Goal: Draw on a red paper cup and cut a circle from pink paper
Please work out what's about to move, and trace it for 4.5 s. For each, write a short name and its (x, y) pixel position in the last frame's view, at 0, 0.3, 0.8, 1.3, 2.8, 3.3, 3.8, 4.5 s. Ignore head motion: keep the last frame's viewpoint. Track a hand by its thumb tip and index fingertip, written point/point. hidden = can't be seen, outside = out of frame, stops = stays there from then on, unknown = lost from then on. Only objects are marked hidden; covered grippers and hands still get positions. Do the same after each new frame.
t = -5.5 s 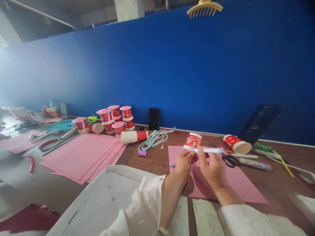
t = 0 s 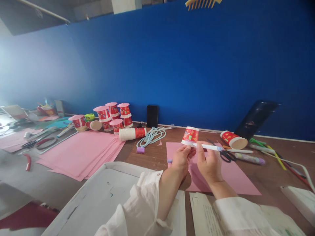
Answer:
white marker with pale purple end: (208, 147) (212, 149) (216, 148) (212, 149) (212, 149) (204, 153) stops
left hand: (193, 144)/(194, 144) (191, 144)/(192, 145) (186, 143)/(187, 144) (185, 144)/(186, 144) (187, 144)/(188, 143) (191, 143)/(192, 143) stops
right hand: (199, 146)/(197, 143) (204, 144)/(203, 140) (209, 142)/(208, 138) (199, 142)/(199, 144) (206, 144)/(206, 137) (193, 148)/(192, 143) stops

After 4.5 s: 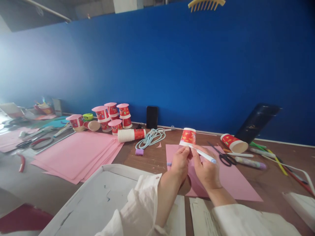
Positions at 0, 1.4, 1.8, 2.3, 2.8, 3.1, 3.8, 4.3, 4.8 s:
red patterned paper cup: (188, 137) (188, 137) (189, 138) (189, 139) (189, 139) (189, 139) (188, 139) (189, 138) (196, 139)
white marker with pale purple end: (204, 155) (209, 154) (211, 153) (211, 152) (210, 152) (212, 152) (213, 152) (216, 154) (218, 159)
left hand: (192, 146)/(194, 147) (190, 146)/(190, 145) (188, 146)/(189, 146) (186, 146)/(188, 146) (184, 147)/(186, 146) (183, 147)/(186, 146) (182, 147)/(185, 146) (183, 146)/(184, 145) (190, 146)/(191, 146)
right hand: (193, 150)/(192, 146) (197, 148)/(195, 146) (198, 148)/(196, 146) (198, 148)/(196, 147) (198, 148)/(196, 147) (199, 148)/(198, 148) (200, 148)/(199, 147) (203, 146)/(203, 146) (200, 147)/(203, 148)

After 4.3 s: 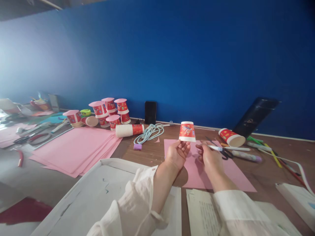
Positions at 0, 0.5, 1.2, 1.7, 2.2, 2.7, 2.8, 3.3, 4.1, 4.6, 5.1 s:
red patterned paper cup: (187, 132) (194, 133) (185, 132) stops
white marker with pale purple end: (214, 147) (215, 152) (207, 147) (203, 146) (203, 146) (205, 146) (206, 146) (206, 146) (208, 145) (209, 145) (205, 145)
left hand: (181, 140)/(182, 139) (187, 140)/(189, 140) (186, 139)/(187, 140) (188, 139)/(188, 141) (187, 139)/(187, 141) (186, 138)/(186, 141) stops
right hand: (201, 140)/(201, 140) (198, 141)/(201, 143) (198, 142)/(196, 137) (193, 143)/(191, 139) (193, 143)/(192, 139) (194, 143)/(192, 140) (195, 142)/(193, 139) (195, 142)/(194, 140) (197, 142)/(195, 141) (197, 142)/(195, 140) (194, 143)/(193, 140)

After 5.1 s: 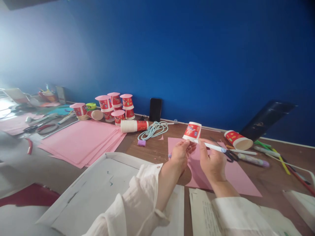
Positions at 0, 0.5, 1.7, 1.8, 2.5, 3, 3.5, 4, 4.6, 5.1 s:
red patterned paper cup: (192, 132) (191, 130) (194, 133) (193, 133) (200, 134) (203, 134) (195, 132) stops
white marker with pale purple end: (212, 146) (220, 147) (214, 145) (213, 145) (220, 150) (222, 154) (218, 146) (211, 145) (209, 146) (216, 146)
left hand: (190, 139)/(191, 141) (187, 138)/(189, 138) (186, 140)/(189, 140) (186, 140)/(188, 140) (189, 140)/(191, 141) (198, 142)/(199, 143) (192, 138)/(193, 141) (194, 138)/(194, 141) (194, 139)/(194, 141) (190, 138)/(192, 140)
right hand: (201, 143)/(199, 140) (209, 142)/(207, 136) (203, 143)/(201, 140) (203, 144)/(200, 140) (204, 141)/(207, 144) (204, 142)/(208, 144) (208, 141)/(206, 137) (201, 143)/(199, 140) (200, 143)/(198, 140) (206, 143)/(204, 139)

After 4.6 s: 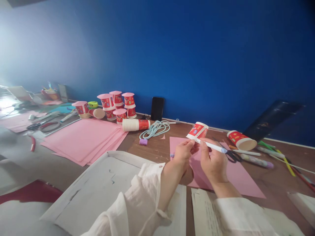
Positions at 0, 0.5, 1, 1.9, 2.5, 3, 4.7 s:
white marker with pale purple end: (212, 146) (220, 146) (216, 146) (218, 146) (217, 146) (219, 145) (225, 146)
left hand: (197, 138)/(197, 141) (193, 138)/(194, 140) (194, 138)/(195, 141) (191, 139)/(193, 140) (191, 139)/(193, 140) (190, 139)/(193, 140) (197, 139)/(197, 140)
right hand: (203, 143)/(201, 140) (209, 143)/(207, 139) (205, 143)/(202, 139) (207, 143)/(205, 139) (205, 143)/(202, 141) (207, 143)/(204, 140) (216, 141)/(213, 136)

